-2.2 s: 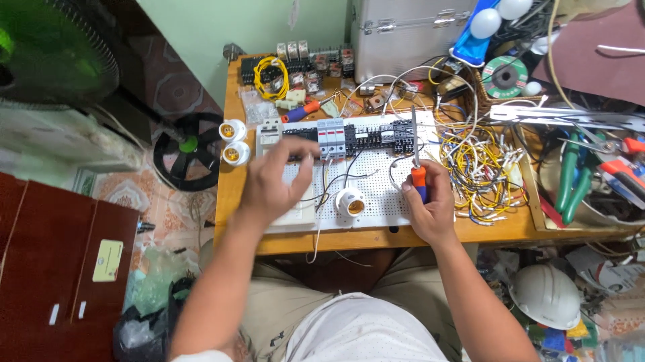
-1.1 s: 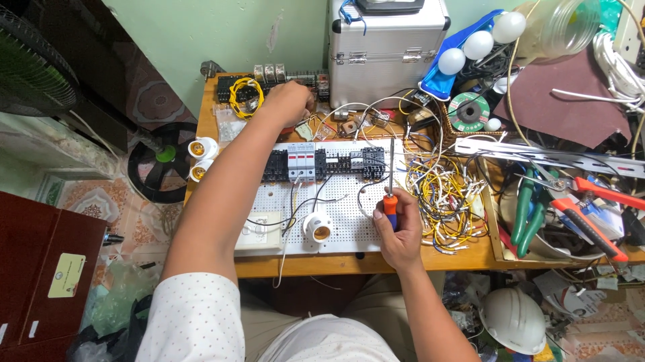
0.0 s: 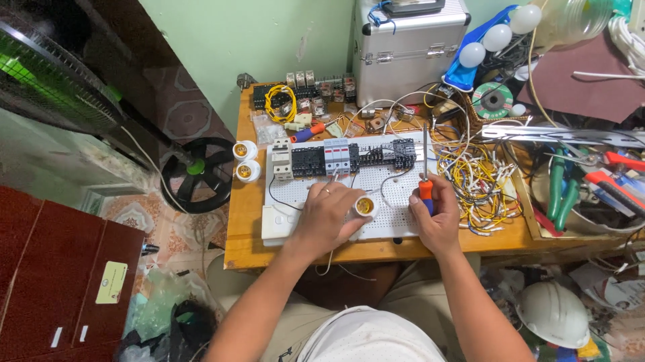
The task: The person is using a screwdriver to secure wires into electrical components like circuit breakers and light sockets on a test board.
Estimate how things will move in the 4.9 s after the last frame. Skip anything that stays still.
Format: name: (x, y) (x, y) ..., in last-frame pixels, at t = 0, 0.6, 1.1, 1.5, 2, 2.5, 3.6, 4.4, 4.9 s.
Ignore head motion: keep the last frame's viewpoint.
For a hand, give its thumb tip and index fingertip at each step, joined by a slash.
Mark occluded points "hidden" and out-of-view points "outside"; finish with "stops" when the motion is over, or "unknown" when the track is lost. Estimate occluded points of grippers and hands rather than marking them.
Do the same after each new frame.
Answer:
orange and blue screwdriver: (425, 188) (439, 204) (421, 233) (416, 233) (416, 233) (416, 234) (417, 231) stops
white light bulb socket: (364, 206) (363, 187) (358, 192) (355, 192) (353, 191) (357, 191) (355, 192) (358, 191) (360, 192)
black and white wire pair: hidden (386, 179) (383, 181) (378, 180) stops
left hand: (368, 218)/(365, 194) (347, 174)/(360, 169) (340, 174)/(356, 174) (338, 176)/(356, 176) stops
right hand: (416, 196)/(424, 176) (442, 218)/(449, 197) (427, 241)/(427, 230) (422, 240)/(422, 230) (421, 240)/(420, 231) (421, 242)/(419, 230) (429, 245)/(430, 229) (431, 245)/(448, 232) (438, 240)/(435, 231)

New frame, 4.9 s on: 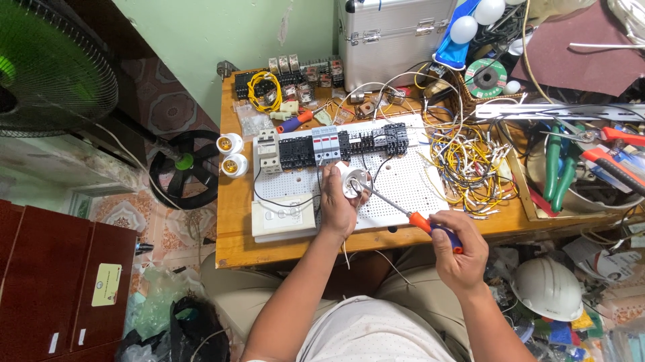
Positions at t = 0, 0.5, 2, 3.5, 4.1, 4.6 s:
orange and blue screwdriver: (417, 219) (420, 227) (382, 183) (386, 181) (438, 219) (418, 228)
right hand: (436, 228)/(433, 219) (423, 238)/(417, 215) (377, 189)/(368, 174) (379, 184)/(382, 173) (446, 229)/(451, 223) (425, 233)/(430, 230)

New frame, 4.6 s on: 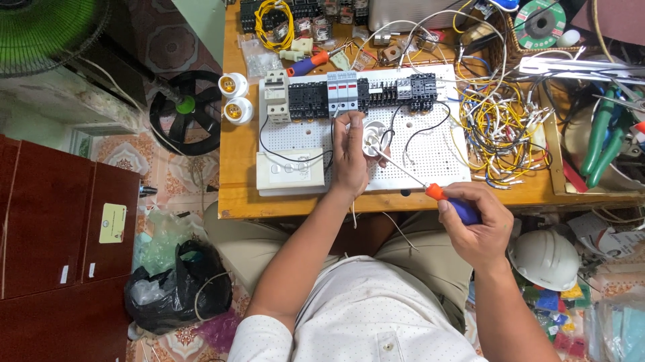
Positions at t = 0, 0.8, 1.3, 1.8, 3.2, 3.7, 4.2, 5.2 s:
orange and blue screwdriver: (435, 192) (433, 192) (433, 192) (438, 190) (438, 188) (465, 182) (400, 151) (437, 137)
black and white wire pair: (389, 131) (391, 130) (391, 129) (393, 128) (394, 126) (393, 126) (395, 133) (398, 146)
left hand: (352, 121)/(362, 116) (351, 121)/(360, 117) (357, 124)/(361, 117) (359, 123)/(364, 116) (354, 120)/(360, 114) (356, 120)/(361, 114) (364, 123)/(364, 118) (386, 131)/(370, 121)
right hand: (442, 198)/(448, 195) (441, 198)/(444, 196) (448, 201)/(445, 195) (450, 192)/(448, 186) (445, 198)/(455, 188) (451, 195)/(446, 180) (384, 147)/(386, 135) (408, 138)/(410, 129)

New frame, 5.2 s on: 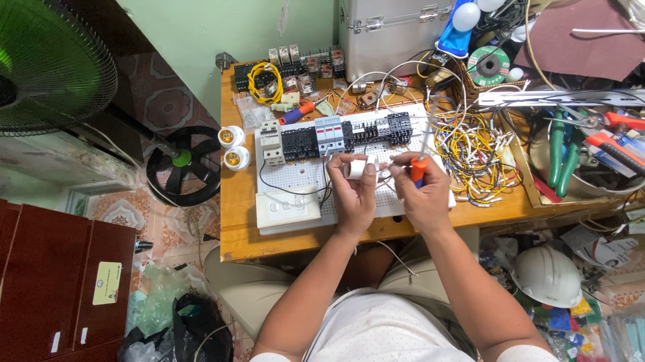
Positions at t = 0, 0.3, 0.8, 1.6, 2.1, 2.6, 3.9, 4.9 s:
orange and blue screwdriver: (418, 167) (465, 150) (450, 154) (505, 141) hidden hidden (510, 79) (412, 184)
white light bulb socket: (362, 169) (338, 167) (375, 185) (375, 188) (348, 131) hidden (329, 146) (384, 191)
black and white wire pair: (385, 178) (395, 174) (402, 162) (419, 160) (391, 94) hidden (435, 92) (393, 87)
left hand: (373, 165)/(358, 158) (345, 168)/(327, 160) (409, 173)/(401, 148) (404, 169)/(408, 163) (382, 117)/(382, 113) outside/(329, 15) (329, 107)/(336, 115) (358, 171)/(376, 178)
right hand: (393, 170)/(394, 162) (428, 150)/(435, 146) (411, 152)/(419, 153) (444, 137)/(472, 134) outside unknown

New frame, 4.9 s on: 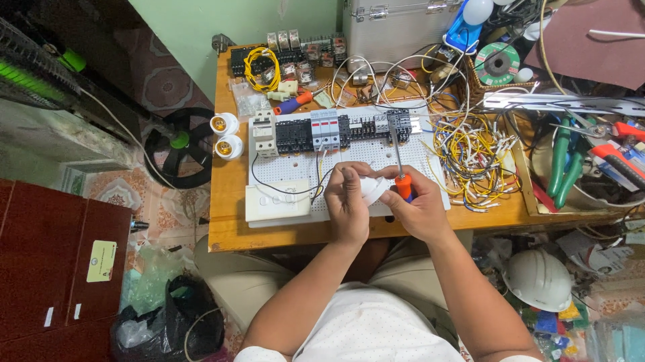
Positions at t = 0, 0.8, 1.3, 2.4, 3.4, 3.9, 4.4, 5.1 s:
orange and blue screwdriver: (403, 183) (429, 193) (434, 192) (438, 207) (444, 195) (450, 198) stops
white light bulb socket: (374, 189) (361, 174) (364, 176) (363, 176) (367, 183) stops
left hand: (347, 167)/(366, 175) (336, 169)/(348, 163) (340, 170)/(351, 166) (343, 173)/(356, 169) stops
right hand: (380, 191)/(380, 173) (434, 200)/(428, 176) (431, 200)/(432, 177) (442, 210)/(450, 203) (448, 199)/(451, 193) (468, 194)/(474, 187) (467, 204)/(474, 188) (469, 205)/(470, 191)

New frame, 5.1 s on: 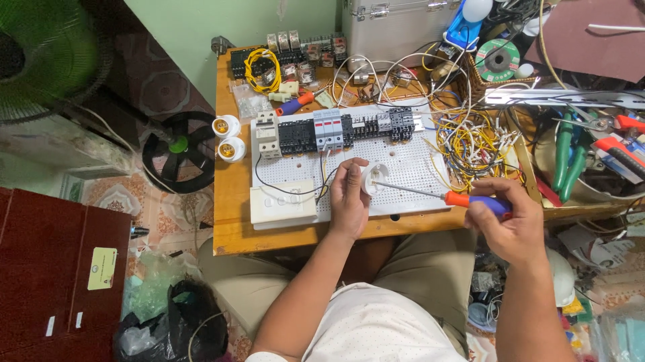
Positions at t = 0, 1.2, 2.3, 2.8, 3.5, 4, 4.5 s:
right hand: (477, 201)/(478, 188) (473, 211)/(481, 195) (477, 206)/(483, 202) (468, 206)/(477, 203) (475, 203)/(482, 199) stops

